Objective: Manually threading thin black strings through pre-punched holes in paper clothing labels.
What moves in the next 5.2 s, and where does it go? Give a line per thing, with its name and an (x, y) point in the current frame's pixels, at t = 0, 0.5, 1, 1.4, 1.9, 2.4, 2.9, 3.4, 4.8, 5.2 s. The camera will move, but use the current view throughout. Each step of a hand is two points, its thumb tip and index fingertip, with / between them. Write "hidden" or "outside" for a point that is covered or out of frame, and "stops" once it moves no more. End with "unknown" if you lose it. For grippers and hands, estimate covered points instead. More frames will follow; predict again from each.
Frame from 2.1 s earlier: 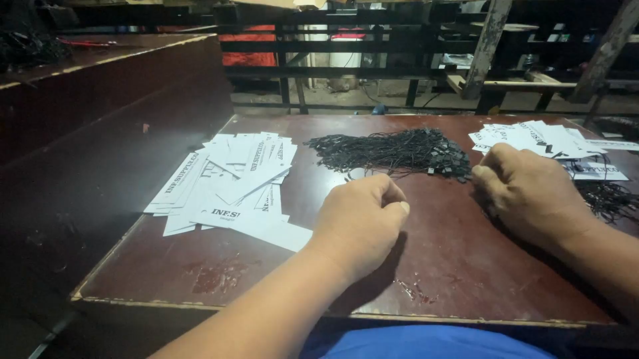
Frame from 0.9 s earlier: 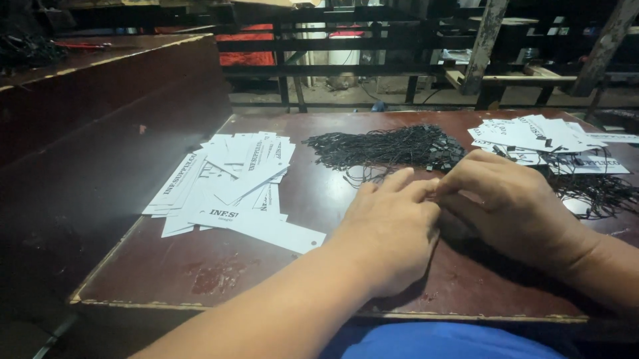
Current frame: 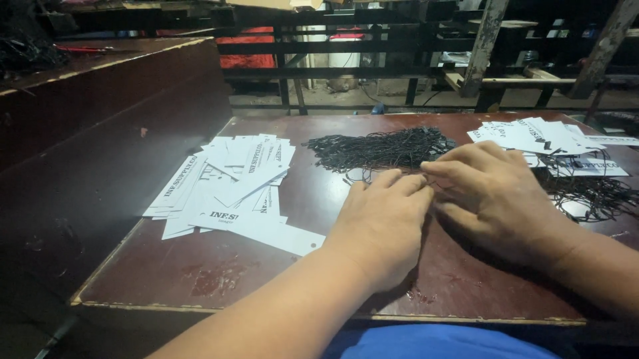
white printed paper label: (252, 182) (252, 182) (252, 182) (252, 182) (252, 182) (252, 182) (252, 182) (252, 182) (263, 153) (261, 149)
thin black string: (427, 177) (436, 185) (436, 174) (437, 175) (418, 196) (397, 194) (405, 199) (410, 198) stops
left hand: (411, 215)/(425, 205) (413, 216)/(431, 199) (383, 205)/(395, 206) (377, 204)/(407, 182) (385, 199)/(401, 199) (388, 179)/(384, 187) (404, 176)/(375, 206) (321, 163)/(310, 155) (253, 164)/(250, 167) (249, 165)/(250, 161)
right hand: (436, 206)/(423, 168) (434, 196)/(441, 198) (464, 174)/(470, 186) (473, 173)/(471, 190) (448, 187)/(445, 168) (398, 207)/(401, 183) (401, 197)/(404, 200) (411, 179)/(414, 193) (415, 178)/(420, 193) (415, 180)/(419, 193)

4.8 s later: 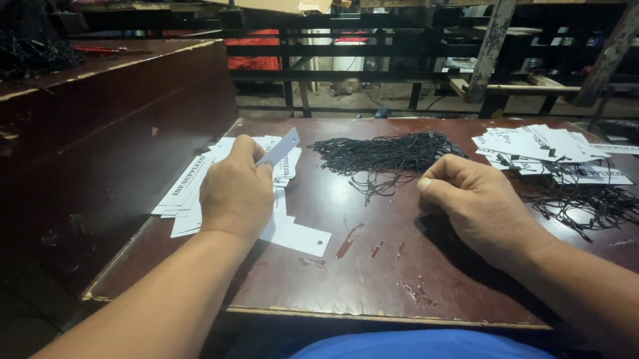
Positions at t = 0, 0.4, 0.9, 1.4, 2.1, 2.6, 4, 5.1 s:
white printed paper label: (272, 156) (270, 152) (262, 172) (268, 154) (272, 154) (363, 164) (404, 190) (407, 188)
left hand: (261, 166)/(258, 169) (257, 167)/(258, 163) (258, 180)/(260, 174) (277, 154)/(274, 150) (280, 164)/(271, 133) (367, 158)/(377, 152) (402, 198)/(429, 197) (403, 206)/(438, 189)
right hand: (421, 184)/(426, 198) (421, 185)/(425, 198) (421, 185)/(426, 198) (420, 185)/(425, 198) (419, 186)/(424, 199) (411, 194)/(417, 202) (408, 202)/(411, 208) (416, 199)/(415, 211)

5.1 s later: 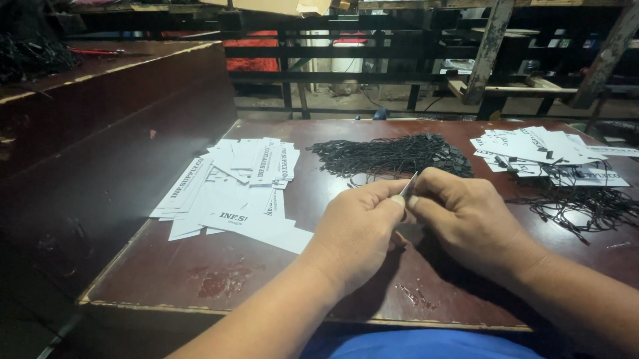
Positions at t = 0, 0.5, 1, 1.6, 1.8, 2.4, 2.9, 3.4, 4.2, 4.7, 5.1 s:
white printed paper label: (404, 191) (404, 193) (404, 194) (384, 222) (403, 230) (392, 233) stops
left hand: (400, 209)/(435, 192) (397, 210)/(434, 196) (399, 213)/(435, 191) (397, 190)/(416, 193) (405, 204)/(418, 192) (412, 200)/(411, 192) (412, 201)/(413, 199) (408, 204)/(408, 200) (408, 203)/(411, 196) (407, 200)/(410, 196) (410, 202)/(412, 201)
right hand: (413, 201)/(413, 213) (413, 199)/(417, 208) (413, 198)/(415, 207) (410, 199)/(418, 208) (412, 198)/(414, 206) (408, 202)/(413, 208) (405, 202)/(413, 211) (406, 212)/(412, 215) (402, 210)/(411, 215) (415, 190)/(413, 195) (401, 203)/(412, 212)

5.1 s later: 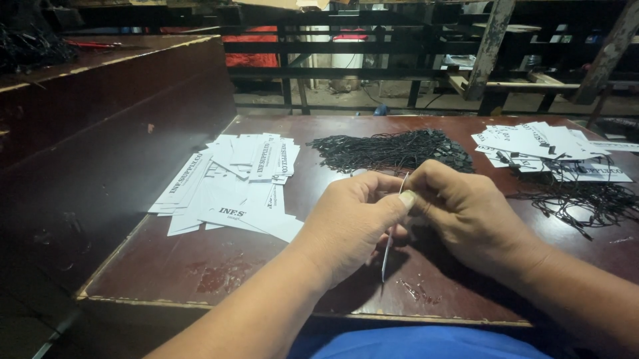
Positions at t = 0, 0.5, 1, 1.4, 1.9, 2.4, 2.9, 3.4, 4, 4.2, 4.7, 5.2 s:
right hand: (403, 198)/(414, 207) (424, 182)/(424, 185) (409, 192)/(416, 194) (420, 184)/(419, 192) (418, 198)/(416, 203) (412, 206)/(414, 207) (419, 192)/(418, 198) (410, 202)/(415, 208) (412, 198)/(416, 203) (416, 194)/(417, 198) (414, 198)/(416, 204) (422, 199)/(417, 203)

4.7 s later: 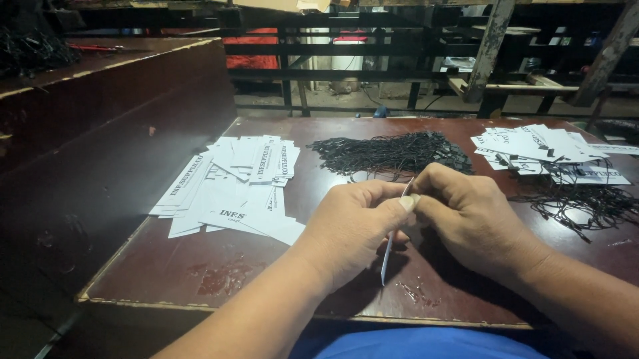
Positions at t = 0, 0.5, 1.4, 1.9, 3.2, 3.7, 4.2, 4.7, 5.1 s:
white printed paper label: (392, 233) (393, 235) (394, 248) (396, 254) (401, 254) (390, 252) (394, 250) stops
left hand: (414, 202)/(423, 196) (414, 201)/(419, 199) (397, 196)/(389, 214) (396, 197)/(390, 211) stops
right hand: (414, 201)/(415, 207) (421, 202)/(416, 205) (401, 209)/(410, 214) stops

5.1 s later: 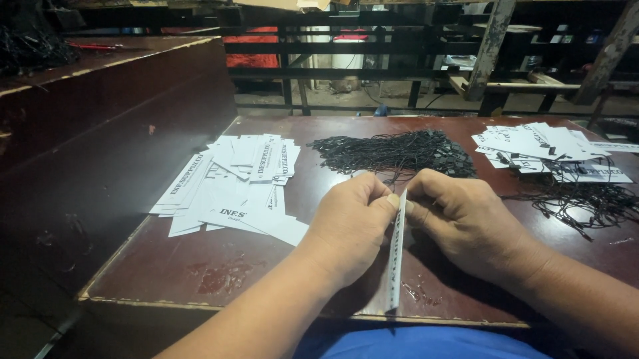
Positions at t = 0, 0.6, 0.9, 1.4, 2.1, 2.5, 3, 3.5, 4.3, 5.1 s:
white printed paper label: (397, 249) (408, 253) (393, 244) (411, 236) (448, 156) (460, 135) (449, 138) (445, 140) (482, 127) (493, 120)
thin black string: hidden hidden hidden hidden (401, 207) (400, 189) (391, 187) (379, 191) (416, 197) (416, 188)
left hand: (395, 198)/(390, 213) (392, 197)/(388, 214) (384, 189)/(382, 209) (388, 187)/(386, 207) (391, 196)/(391, 214) (385, 185)/(384, 200) (383, 184)/(379, 191) (371, 179)/(360, 182) (421, 214)/(418, 204) (403, 199)/(395, 218)
right hand: (401, 206)/(411, 212) (400, 209)/(413, 215) (394, 239)/(400, 212) (381, 248)/(397, 212) (412, 194)/(398, 210) (425, 173)/(412, 195) (415, 187)/(406, 196) (415, 190)/(399, 196) (437, 163)/(423, 171) (451, 153)/(442, 169)

